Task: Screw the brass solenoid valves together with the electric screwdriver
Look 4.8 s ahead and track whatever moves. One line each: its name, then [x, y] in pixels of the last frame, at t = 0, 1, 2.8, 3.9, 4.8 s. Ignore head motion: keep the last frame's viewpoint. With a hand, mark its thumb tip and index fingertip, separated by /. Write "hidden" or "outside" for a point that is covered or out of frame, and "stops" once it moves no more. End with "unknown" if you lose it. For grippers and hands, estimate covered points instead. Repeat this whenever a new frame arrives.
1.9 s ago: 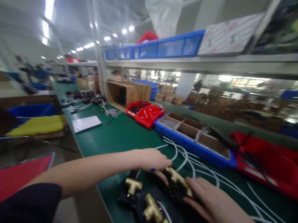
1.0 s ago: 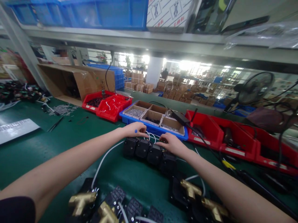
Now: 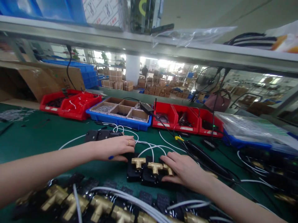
bunch of four black and brass solenoid valves: [153, 172] [159, 153] hidden [161, 156] [161, 156]
single black and brass solenoid valve: hidden [197, 179] [203, 172] hidden hidden
left hand: [131, 164]/[134, 156] [146, 141]/[145, 140] [185, 151]/[188, 153] [187, 165]/[186, 159] [68, 145]/[66, 167]
right hand: [163, 181]/[162, 161] [158, 137]/[164, 139] [214, 177]/[213, 156] unknown

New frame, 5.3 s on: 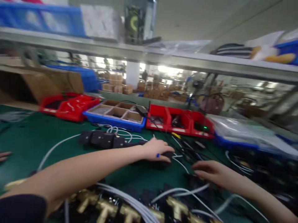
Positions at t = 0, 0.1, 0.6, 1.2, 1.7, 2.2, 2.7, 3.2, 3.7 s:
bunch of four black and brass solenoid valves: [102, 140] [102, 140] [102, 140] [102, 140] [102, 140] [118, 146] [116, 145] [115, 145] [123, 146]
single black and brass solenoid valve: [194, 181] [199, 184] [200, 182] [182, 161] [182, 167] [182, 160] [171, 161] hidden hidden
left hand: [174, 164]/[176, 154] [174, 162]/[176, 152] [174, 162]/[176, 152] [172, 164]/[173, 154] [173, 165]/[173, 153] [112, 145]/[116, 132] [99, 150]/[112, 133] [107, 151]/[113, 135] [112, 152]/[117, 136]

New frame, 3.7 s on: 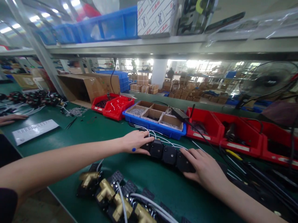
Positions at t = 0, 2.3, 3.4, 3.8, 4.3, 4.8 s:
bunch of four black and brass solenoid valves: [163, 153] [171, 155] stops
bunch of black and brass solenoid valves with white cables: [130, 208] outside outside [142, 221] outside [138, 207]
single black and brass solenoid valve: [89, 183] [89, 183] [88, 194] [98, 195] [98, 207] [92, 189]
left hand: [149, 156]/[154, 139] outside/[131, 213] [99, 203]/[110, 174] [111, 203]/[118, 178] [117, 210]/[121, 187] [133, 182]/[135, 173]
right hand: [188, 169]/[181, 150] outside [220, 176]/[202, 164] outside/[140, 207] outside/[142, 205] [144, 185]/[150, 185]

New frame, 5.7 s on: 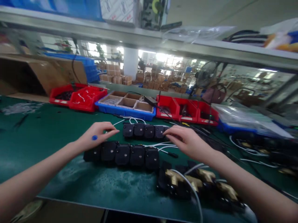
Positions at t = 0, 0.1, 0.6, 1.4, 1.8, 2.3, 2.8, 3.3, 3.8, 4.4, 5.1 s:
bunch of black and brass solenoid valves with white cables: [130, 155] [130, 155] [130, 155] [130, 155] [130, 155] [130, 155] [130, 155] [130, 155] [130, 155] [136, 157] [143, 157]
single black and brass solenoid valve: [93, 153] [93, 153] [93, 153] [93, 153] [93, 153] [93, 153] [93, 153] [93, 153] [93, 153] [103, 153] [100, 149]
bunch of five black and brass solenoid valves: [198, 185] [198, 185] [211, 186] [203, 182] [196, 169] [206, 171] [207, 169] [201, 168] stops
left hand: [122, 133]/[118, 137] [128, 142]/[127, 141] [187, 190]/[193, 174] [201, 167]/[188, 166] [193, 156]/[179, 156] [202, 158]/[208, 150] [204, 173]/[215, 157] [201, 178]/[210, 162] [164, 177]/[168, 150] [108, 157]/[110, 143] [101, 153]/[102, 141]
right hand: [168, 137]/[165, 138] [196, 139]/[190, 139] [224, 194]/[221, 172] [209, 166]/[209, 166] [197, 156]/[197, 158] [229, 156]/[225, 152] [233, 157]/[231, 156] [217, 183]/[218, 162] [211, 187]/[215, 165] [151, 169]/[149, 149] unknown

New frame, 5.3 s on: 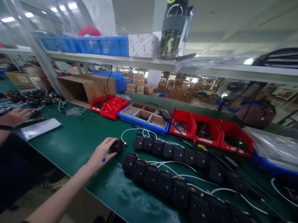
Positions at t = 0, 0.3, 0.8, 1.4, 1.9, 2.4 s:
single black and brass solenoid valve: [235, 183] [235, 183] [235, 183] [235, 183] [235, 183] [233, 177]
single black and brass solenoid valve: [117, 146] [130, 141] [133, 138] stops
left hand: [117, 151]/[119, 141] [128, 144]/[134, 135] [148, 180]/[152, 163] [149, 179]/[154, 163] [194, 165]/[201, 154] [196, 166]/[206, 157]
right hand: [228, 185]/[235, 178] [224, 185]/[225, 168] outside [254, 204]/[256, 198] [249, 167]/[255, 170] [231, 185]/[224, 163]

